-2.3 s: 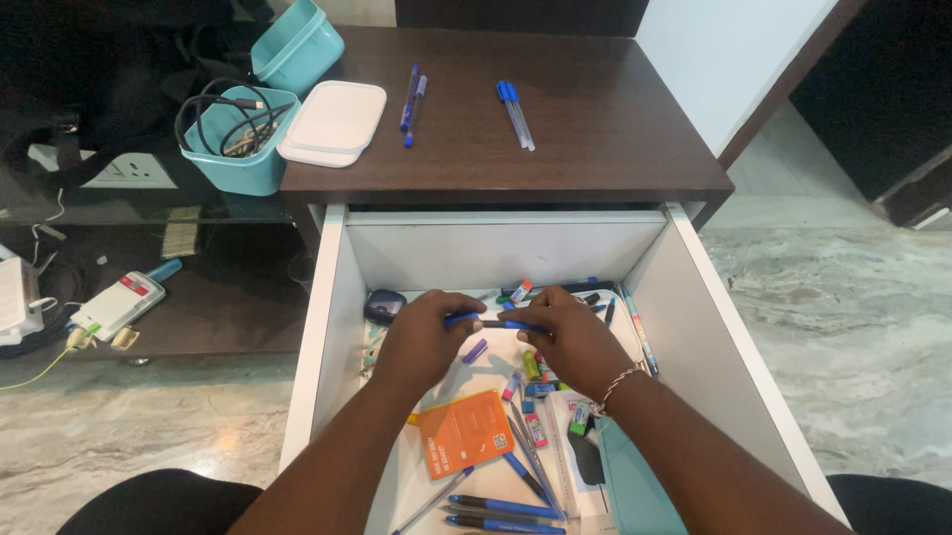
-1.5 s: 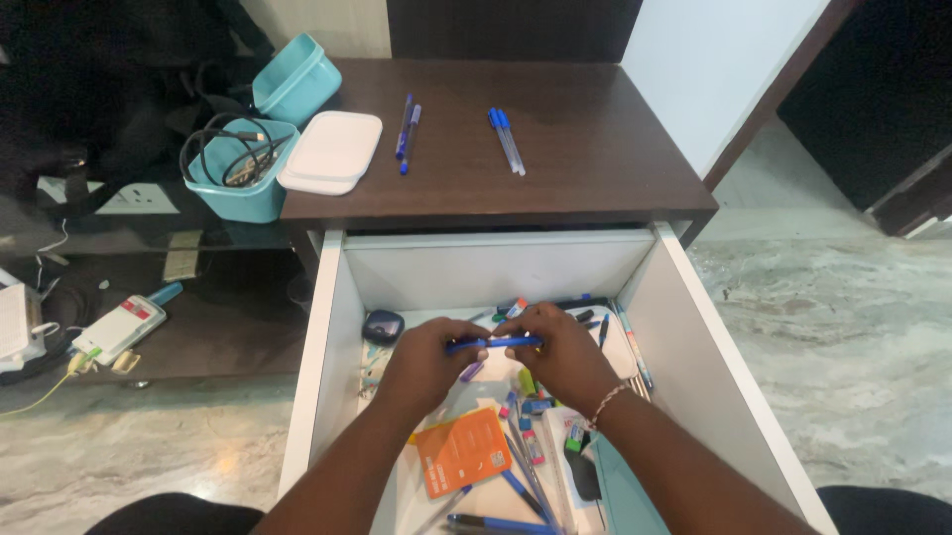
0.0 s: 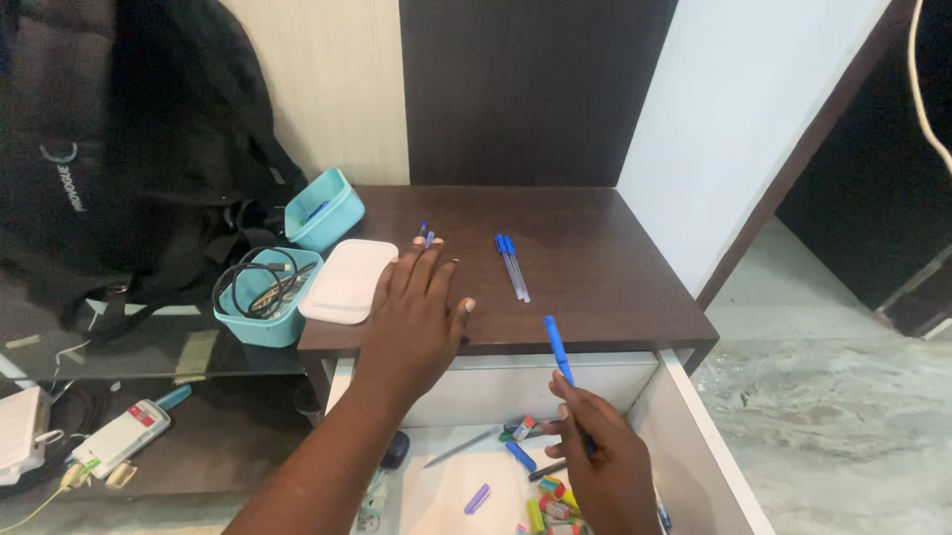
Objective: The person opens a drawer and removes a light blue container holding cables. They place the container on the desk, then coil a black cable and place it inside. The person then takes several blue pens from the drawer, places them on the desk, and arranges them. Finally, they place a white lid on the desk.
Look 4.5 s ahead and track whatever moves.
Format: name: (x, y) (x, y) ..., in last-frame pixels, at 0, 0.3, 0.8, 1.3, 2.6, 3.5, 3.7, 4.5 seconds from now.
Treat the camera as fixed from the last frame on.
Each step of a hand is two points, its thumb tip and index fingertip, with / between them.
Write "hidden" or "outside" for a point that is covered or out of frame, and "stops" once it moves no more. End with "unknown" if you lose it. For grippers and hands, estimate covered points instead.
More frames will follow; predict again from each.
solid blue pen: (564, 367) (601, 307) (566, 256) stops
black pen with blue tip: (547, 471) (547, 471) (547, 471) (547, 471) (547, 471) (559, 474) (555, 470) (523, 444)
left hand: (470, 301)/(448, 261) (475, 302)/(450, 248) (476, 298)/(445, 252) (472, 299)/(426, 260) (457, 297)/(440, 260) (459, 296)/(435, 262) (460, 298)/(435, 270) (457, 297)/(431, 260)
right hand: (564, 413)/(554, 373) (596, 343)/(595, 309) (561, 282)/(559, 262) (559, 286)/(562, 267) (543, 311)/(570, 280) (586, 472)/(576, 452) (585, 464)/(579, 461) (551, 438)/(548, 434)

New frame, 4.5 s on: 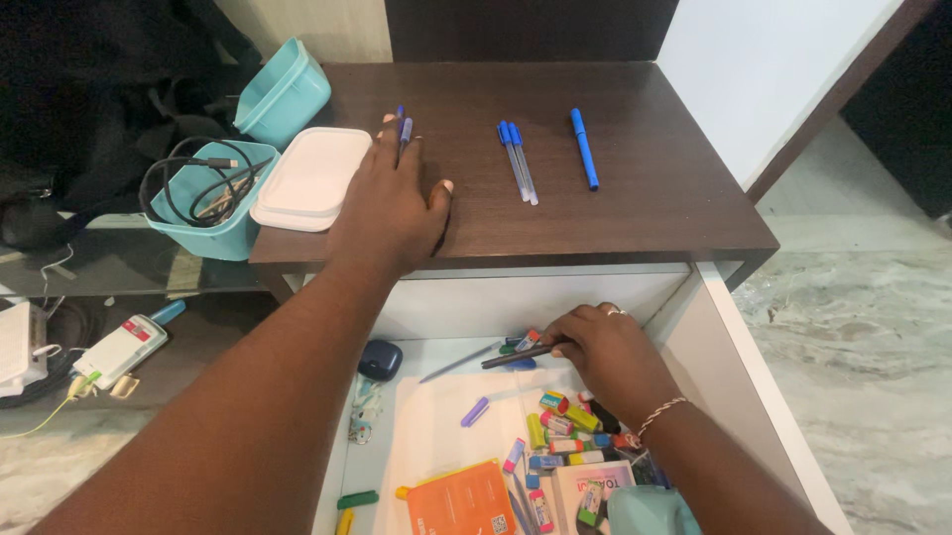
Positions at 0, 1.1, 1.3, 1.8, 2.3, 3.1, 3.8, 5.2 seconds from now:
black pen with blue tip: (524, 354) (515, 159) (496, 171) (500, 177) (502, 159) (502, 160) (506, 166) (500, 176)
left hand: (444, 184)/(410, 138) (452, 191)/(419, 109) (461, 195)/(439, 115) (463, 197)/(454, 184) (453, 179)/(442, 178) (448, 183)/(443, 181) stops
right hand: (556, 348)/(553, 343) (554, 163)/(553, 152) (553, 172)/(543, 155) (552, 178)/(549, 159) (616, 133)/(618, 126) (605, 136)/(589, 147) (606, 132)/(577, 134) (582, 148)/(575, 151)

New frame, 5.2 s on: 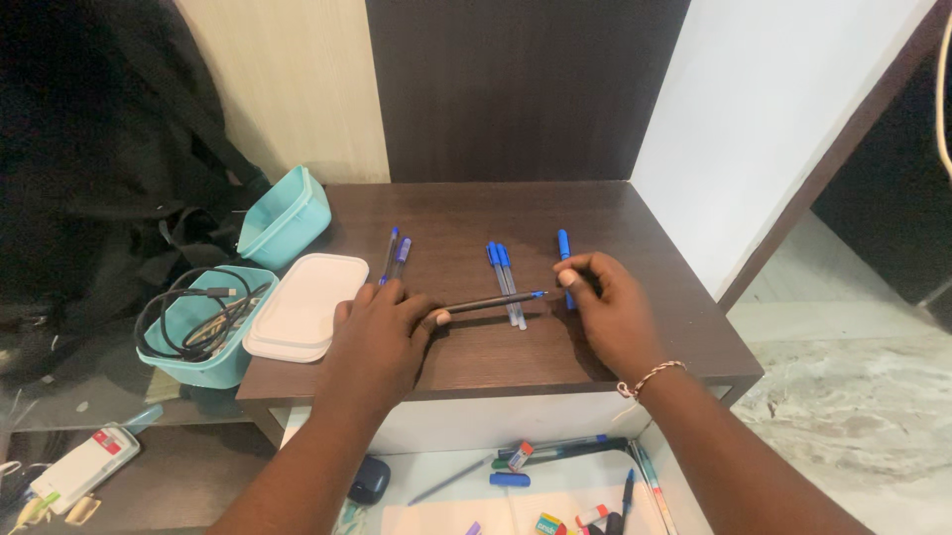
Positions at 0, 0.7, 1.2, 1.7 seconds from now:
black pen with blue tip: (488, 303) (494, 304) (487, 304) (632, 234)
left hand: (443, 315)/(435, 311) (444, 320)/(438, 310) (461, 333)/(433, 319) (471, 331)/(434, 319)
right hand: (562, 277)/(556, 277) (545, 288)/(541, 291) (515, 305)/(543, 304) (633, 263)/(632, 252)

